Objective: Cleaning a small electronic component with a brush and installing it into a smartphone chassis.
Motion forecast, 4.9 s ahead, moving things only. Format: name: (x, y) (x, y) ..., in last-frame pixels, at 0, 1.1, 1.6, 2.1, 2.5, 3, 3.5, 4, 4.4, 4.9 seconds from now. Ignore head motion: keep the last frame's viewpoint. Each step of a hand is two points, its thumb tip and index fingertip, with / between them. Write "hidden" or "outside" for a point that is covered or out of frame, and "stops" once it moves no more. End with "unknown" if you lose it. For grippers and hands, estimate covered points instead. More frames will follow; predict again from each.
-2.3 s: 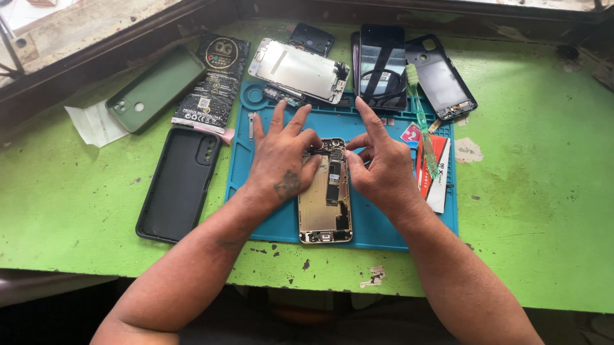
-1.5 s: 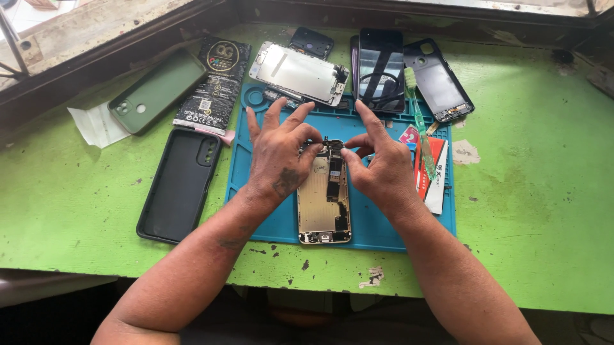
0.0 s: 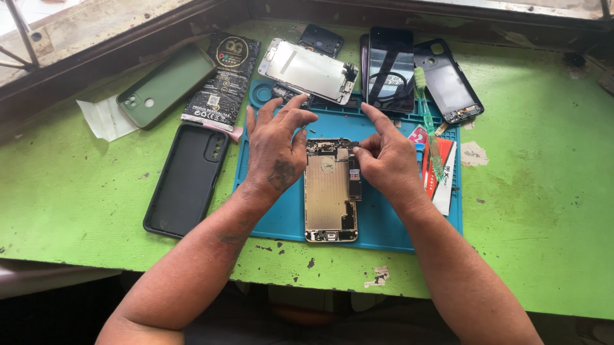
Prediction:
left hand: (302, 133)/(316, 121) (307, 147)/(314, 147) (303, 148)/(316, 151) (304, 147)/(317, 150) (313, 153)/(320, 149) (319, 157)/(320, 147) (327, 167)/(328, 148) (323, 168)/(322, 149) (322, 168)/(320, 151) (319, 163)/(307, 149)
right hand: (360, 150)/(362, 104) (352, 154)/(344, 125) (353, 154)/(344, 124) (350, 153)/(344, 121) (353, 154)/(344, 125) (350, 158)/(344, 124) (352, 157)/(347, 124) (353, 160)/(346, 117) (351, 161)/(347, 118) (349, 162)/(343, 126)

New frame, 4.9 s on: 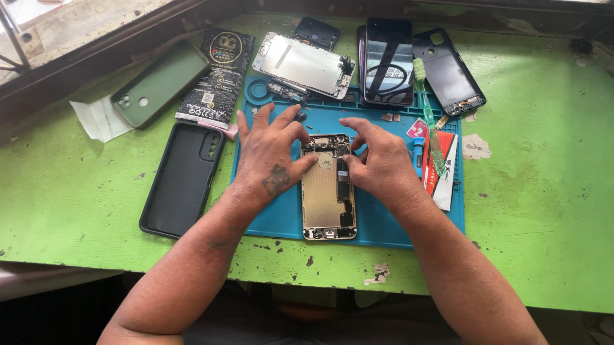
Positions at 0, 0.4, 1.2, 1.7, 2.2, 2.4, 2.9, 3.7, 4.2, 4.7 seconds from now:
left hand: (317, 158)/(305, 145) (311, 156)/(307, 146) (301, 146)/(308, 141) (308, 151)/(310, 147) (310, 146)/(310, 143) (309, 146)/(309, 143) (308, 153)/(311, 148) (308, 155)/(309, 152) stops
right hand: (347, 158)/(341, 121) (345, 156)/(336, 138) (346, 153)/(338, 148) stops

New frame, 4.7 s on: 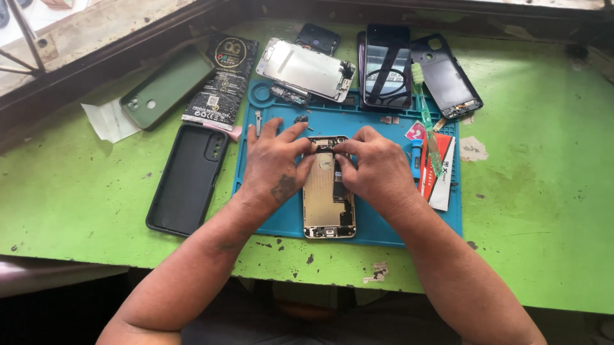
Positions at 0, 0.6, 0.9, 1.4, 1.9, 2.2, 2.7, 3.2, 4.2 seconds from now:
left hand: (313, 157)/(310, 154) (314, 157)/(310, 148) (315, 156)/(311, 149) (314, 157)/(313, 151) (317, 158)/(311, 154) (317, 158)/(312, 150) (316, 161)/(321, 142) (317, 161)/(317, 151) (319, 159)/(317, 150)

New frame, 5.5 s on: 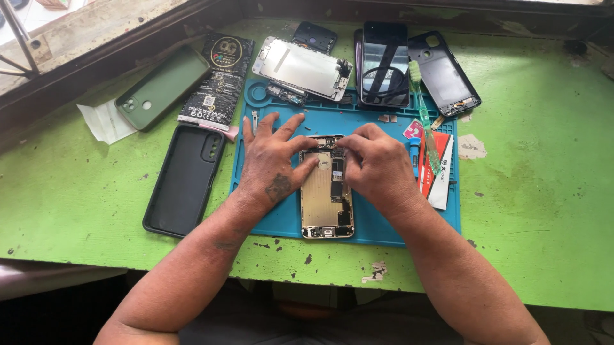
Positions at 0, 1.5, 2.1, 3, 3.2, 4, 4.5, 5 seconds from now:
left hand: (317, 159)/(315, 146) (333, 203)/(347, 156) (331, 201)/(346, 147) (336, 203)/(348, 137) (334, 202)/(347, 134) (335, 200)/(349, 127) stops

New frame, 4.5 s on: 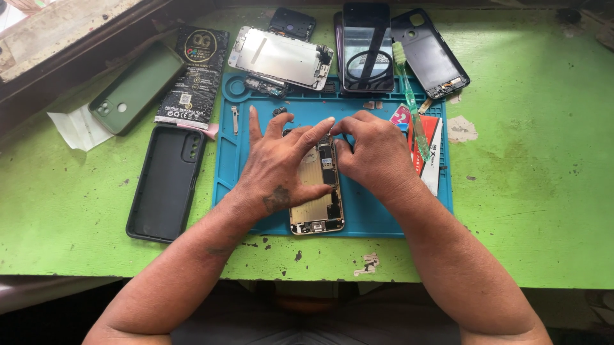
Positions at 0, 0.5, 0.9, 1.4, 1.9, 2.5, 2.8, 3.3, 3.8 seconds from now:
left hand: (327, 191)/(331, 117) (324, 191)/(332, 119) (325, 189)/(333, 127) (322, 174)/(314, 156) (322, 173)/(313, 156) (324, 177)/(321, 158) (326, 176)/(320, 156) (323, 177)/(314, 120) (287, 147)/(291, 141)
right hand: (342, 140)/(335, 134) (344, 139)/(335, 131) (343, 139)/(337, 129) (347, 142)/(331, 113) (335, 154)/(326, 108) (336, 154)/(327, 106) (337, 157)/(327, 107) (331, 157)/(327, 132) (336, 156)/(321, 140)

